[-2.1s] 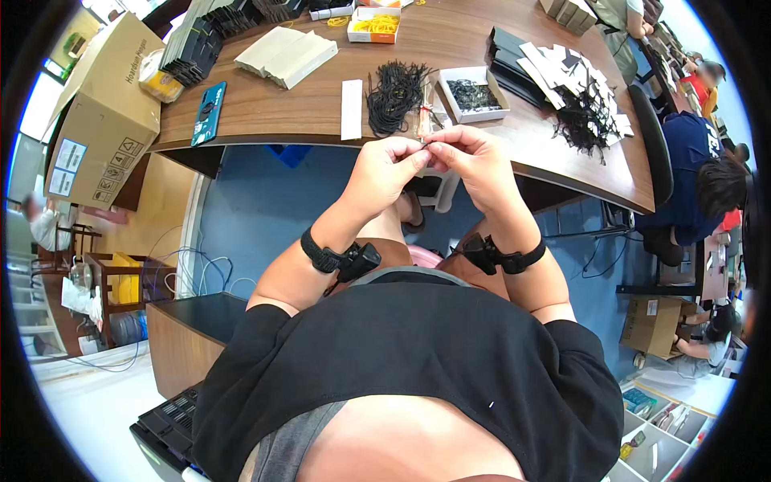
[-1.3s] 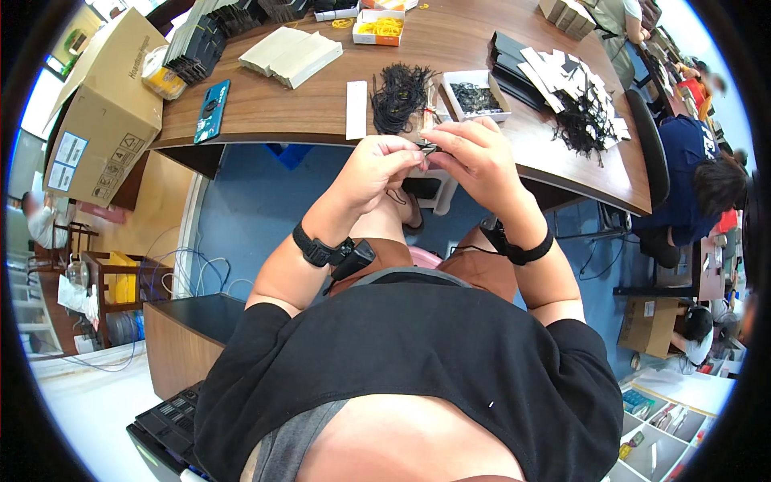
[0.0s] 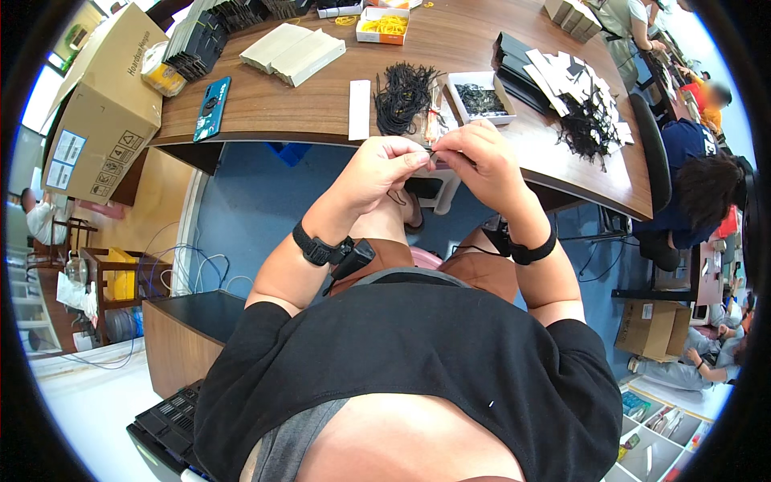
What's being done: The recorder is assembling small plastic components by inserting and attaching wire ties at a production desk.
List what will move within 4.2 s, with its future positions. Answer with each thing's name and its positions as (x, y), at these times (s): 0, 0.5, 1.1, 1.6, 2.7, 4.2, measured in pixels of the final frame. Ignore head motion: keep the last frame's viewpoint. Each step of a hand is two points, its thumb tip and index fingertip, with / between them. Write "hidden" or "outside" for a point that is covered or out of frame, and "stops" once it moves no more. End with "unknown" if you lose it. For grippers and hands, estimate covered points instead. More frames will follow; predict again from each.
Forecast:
black string loop: (398, 193) (404, 162) (410, 179) (408, 209) (423, 173) (437, 160)
small black safety pin: (432, 152) (431, 152) (438, 167) (437, 177) (432, 171) (445, 153)
left hand: (424, 154)/(428, 167) (412, 153)/(414, 163) (428, 164)/(430, 173) (420, 156)/(426, 165) (424, 179)/(424, 172) (436, 153)/(441, 157)
right hand: (443, 158)/(441, 148) (448, 163)/(449, 156) (448, 172)/(450, 164) (445, 189)/(448, 183) (434, 166)/(435, 178) (449, 164)/(453, 153)

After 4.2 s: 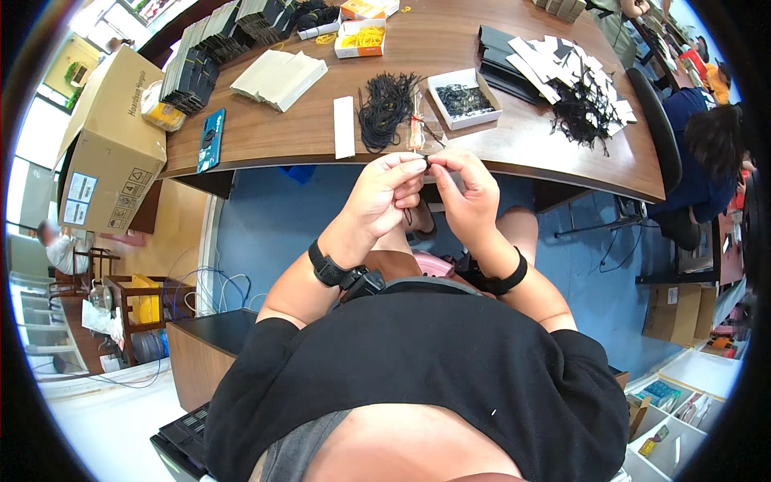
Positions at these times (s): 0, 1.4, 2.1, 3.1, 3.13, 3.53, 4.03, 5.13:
black string loop: (419, 169) (436, 174) (426, 176) (425, 192) (424, 192) (409, 196) (412, 185) (421, 178)
small black safety pin: (426, 160) (448, 172) (435, 174) (428, 191) (430, 189) (423, 186) (416, 182) hidden
left hand: (417, 162)/(423, 165) (429, 177)/(434, 173) (423, 176)/(427, 178) (420, 195)/(425, 199) (417, 194)/(421, 198) (405, 190)/(406, 192) (399, 180)/(409, 182) (417, 185)/(421, 183)
right hand: (432, 171)/(434, 160) (467, 165)/(457, 162) (452, 166)/(444, 164) (437, 194)/(433, 183) (440, 190)/(437, 182) (424, 202)/(420, 182) (418, 189)/(417, 183) (429, 177)/(430, 160)

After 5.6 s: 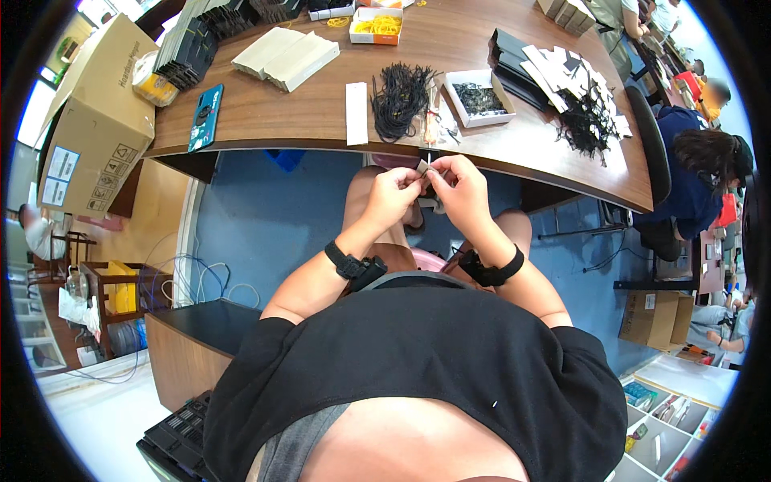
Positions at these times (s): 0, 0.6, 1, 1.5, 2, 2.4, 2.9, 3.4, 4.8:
black string loop: (428, 169) (431, 169) (434, 169) (425, 201) (436, 175) (406, 197) (430, 190) (473, 179) hidden
pale paper hang tag: (423, 170) (421, 186) (424, 186) (426, 200) (424, 198) (403, 203) (417, 200) (425, 209) hidden
left hand: (421, 181)/(424, 179) (420, 189)/(422, 189) (403, 194)/(403, 197) (404, 213)/(401, 215) (396, 203)/(395, 207) (399, 188)/(410, 191) (414, 202)/(423, 179) (430, 205)/(442, 193) (348, 125)/(330, 128)
right hand: (431, 175)/(435, 170) (431, 174)/(432, 172) (451, 164)/(447, 167) (451, 174)/(444, 181) (448, 181)/(432, 174) (409, 205)/(403, 182) (426, 189)/(422, 193) (507, 149)/(497, 157) (424, 162)/(417, 150)

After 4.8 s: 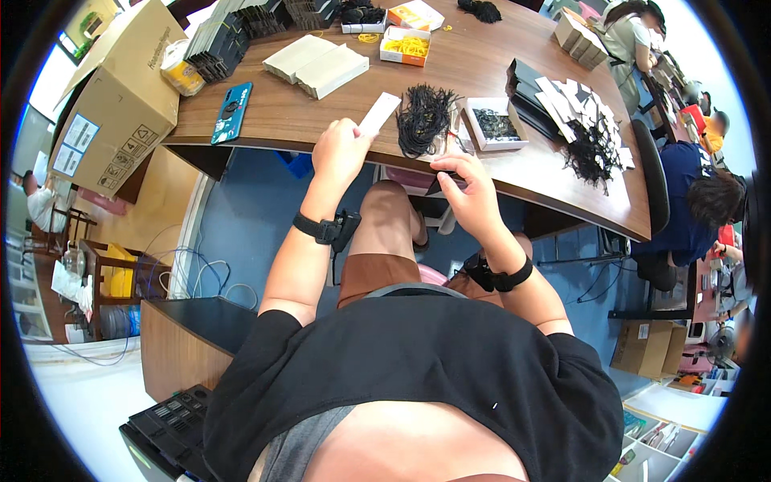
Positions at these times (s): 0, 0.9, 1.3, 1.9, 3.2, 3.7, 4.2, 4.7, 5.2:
pale paper hang tag: (376, 117) (438, 211) (442, 205) (434, 186) (449, 180) stops
black string loop: hidden hidden hidden hidden (425, 217) (441, 202) (441, 210) (447, 184) (450, 177)
left hand: (372, 137)/(354, 138) (426, 202)/(430, 196) (435, 196)/(432, 192) (433, 180)/(427, 177) (430, 173)/(444, 179) (445, 197)/(457, 204) (444, 207)/(455, 208) (448, 185)/(455, 187) (449, 177)/(454, 179)
right hand: (442, 179)/(437, 167) (441, 201)/(441, 206) (442, 198)/(442, 195) (449, 197)/(456, 201) (430, 230)/(436, 231) (457, 181)/(446, 182) (461, 177)/(452, 181) (464, 163)/(459, 165) (499, 128)/(501, 128)

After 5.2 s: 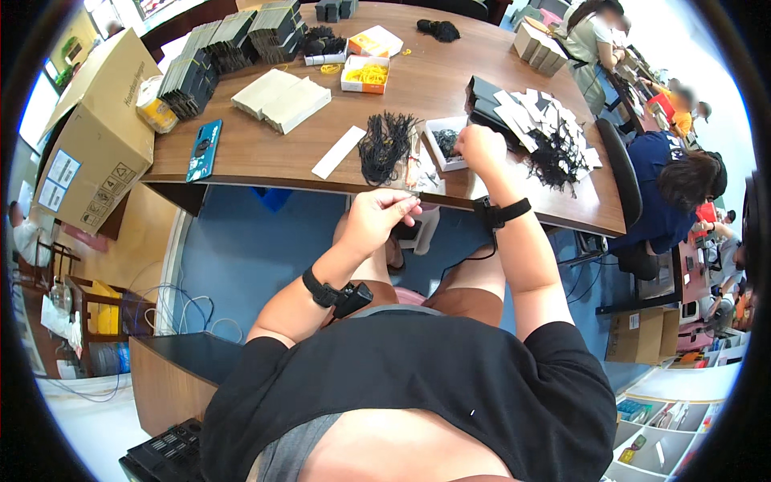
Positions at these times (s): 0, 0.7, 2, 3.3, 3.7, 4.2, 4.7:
black string loop: (413, 200) (407, 196) (406, 206) (410, 221) (410, 213) (372, 252) (400, 218)
small black safety pin: hidden (445, 159) (410, 202) (416, 215) (416, 210) (402, 218) (404, 217)
left hand: (412, 200)/(417, 202) (404, 195)/(408, 198) (406, 210)/(411, 210) (409, 224)/(411, 231) (407, 216)/(407, 221) (394, 214)/(400, 219) (400, 219)/(404, 221)
right hand: (461, 146)/(463, 146) (452, 161)/(443, 153) (409, 201)/(406, 200) (419, 224)/(415, 211) (425, 217)/(425, 208) (407, 232)/(407, 225) (410, 226)/(411, 219)

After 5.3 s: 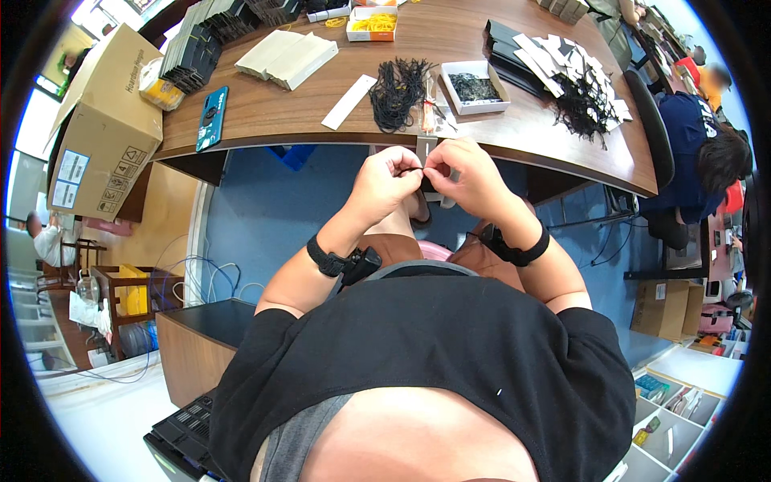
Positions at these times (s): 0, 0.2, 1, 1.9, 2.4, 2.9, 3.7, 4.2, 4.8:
black string loop: (414, 170) (418, 173) (413, 163) (415, 157) (430, 160) (428, 149) (412, 136) (419, 149) (412, 176)
small black safety pin: (423, 169) (426, 171) (421, 162) (421, 154) (439, 160) (435, 152) (428, 137) hidden hidden
left hand: (421, 176)/(424, 169) (421, 176)/(422, 172) (416, 164)/(416, 161) (411, 159)/(417, 156) (427, 167)/(431, 159) (428, 164)/(427, 158) (405, 138)/(409, 135) (415, 155)/(415, 153) (409, 181)/(408, 182)
right hand: (428, 175)/(431, 169) (429, 173)/(433, 176) (425, 168)/(424, 166) (426, 160)/(430, 154) (443, 166)/(443, 166) (440, 160)/(440, 153) (454, 125)/(440, 122) (428, 155)/(429, 153) (423, 183)/(418, 160)

